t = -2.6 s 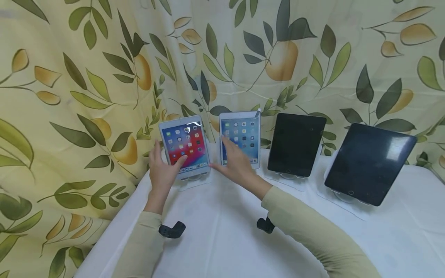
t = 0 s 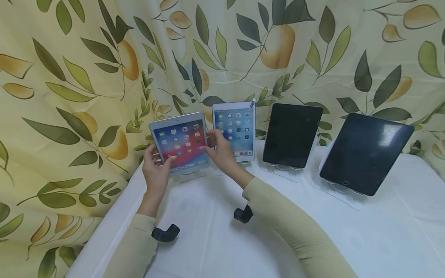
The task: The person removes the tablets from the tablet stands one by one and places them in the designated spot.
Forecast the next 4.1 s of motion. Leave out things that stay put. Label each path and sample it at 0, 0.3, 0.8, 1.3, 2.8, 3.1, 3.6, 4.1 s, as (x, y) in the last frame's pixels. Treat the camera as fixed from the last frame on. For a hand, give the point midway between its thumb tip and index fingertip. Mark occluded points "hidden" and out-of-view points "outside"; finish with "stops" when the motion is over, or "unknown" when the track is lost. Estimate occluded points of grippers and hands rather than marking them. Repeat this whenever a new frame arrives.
white tablet with red and blue screen: (181, 144) (185, 148) (194, 160) (203, 178) (204, 210) (202, 209) (198, 204) (194, 202)
left hand: (175, 150) (178, 153) (185, 164) (194, 176) (198, 201) (196, 200) (193, 197) (189, 195)
right hand: (211, 141) (217, 146) (225, 160) (233, 177) (235, 206) (232, 205) (227, 202) (223, 201)

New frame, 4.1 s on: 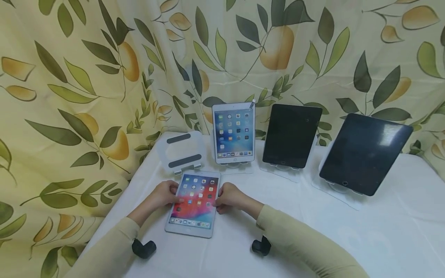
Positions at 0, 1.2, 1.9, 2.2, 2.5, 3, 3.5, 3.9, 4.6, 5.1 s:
left hand: (190, 195) (193, 185) (209, 171) (215, 163) (219, 154) (224, 144) (226, 136) (227, 135) (225, 135) (231, 135)
right hand: (223, 201) (230, 191) (238, 168) (246, 159) (253, 151) (256, 140) (255, 132) (255, 131) (259, 131) (268, 132)

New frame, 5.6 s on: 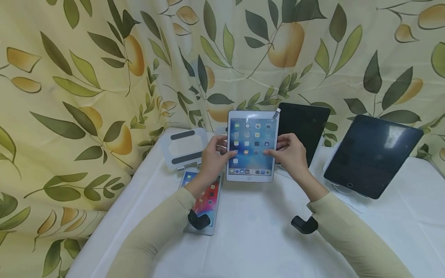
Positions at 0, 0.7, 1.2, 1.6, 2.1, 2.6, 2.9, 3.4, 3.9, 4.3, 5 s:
white tablet with light blue screen: (252, 146) (256, 170) (256, 189) (256, 201) (255, 204) (253, 204) (251, 206) stops
left hand: (240, 144) (242, 166) (241, 183) (242, 193) (242, 195) (241, 196) (240, 198) (246, 190) (261, 168) (269, 148) (286, 131)
right hand: (280, 145) (287, 169) (286, 188) (287, 200) (284, 202) (282, 203) (280, 204) (280, 200) (294, 176) (308, 155) (322, 136)

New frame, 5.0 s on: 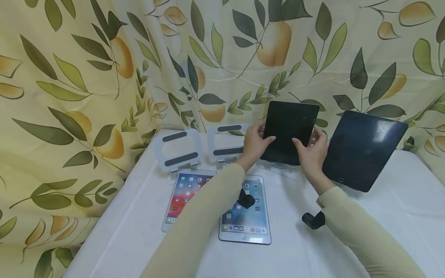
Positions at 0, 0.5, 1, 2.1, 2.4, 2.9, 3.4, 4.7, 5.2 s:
smaller black tablet: (289, 133) (288, 134) (291, 138) (300, 152) (303, 164) (307, 185) (311, 202) (303, 208) (301, 211)
left hand: (277, 130) (276, 130) (276, 133) (283, 148) (286, 158) (291, 179) (295, 196) (288, 199) (286, 202)
right hand: (312, 133) (310, 132) (314, 136) (328, 151) (332, 161) (336, 181) (340, 198) (327, 203) (326, 206)

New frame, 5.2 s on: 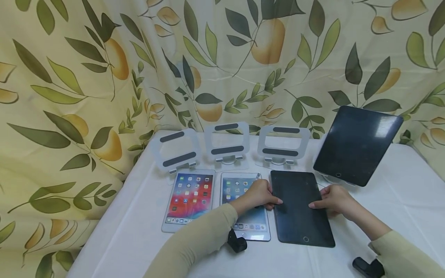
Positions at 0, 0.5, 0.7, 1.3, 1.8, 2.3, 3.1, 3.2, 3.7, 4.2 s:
larger glossy black tablet: (357, 145) (357, 145) (357, 145) (357, 145) (357, 145) (358, 145) (357, 145) (358, 145) (361, 146) (375, 147)
left hand: (284, 199) (283, 200) (284, 195) (305, 172) (322, 149) (335, 147) (334, 145) (335, 146) (335, 143) (344, 145)
right hand: (324, 202) (323, 202) (325, 199) (358, 175) (394, 155) (385, 152) (384, 153) (385, 155) (387, 154) (406, 155)

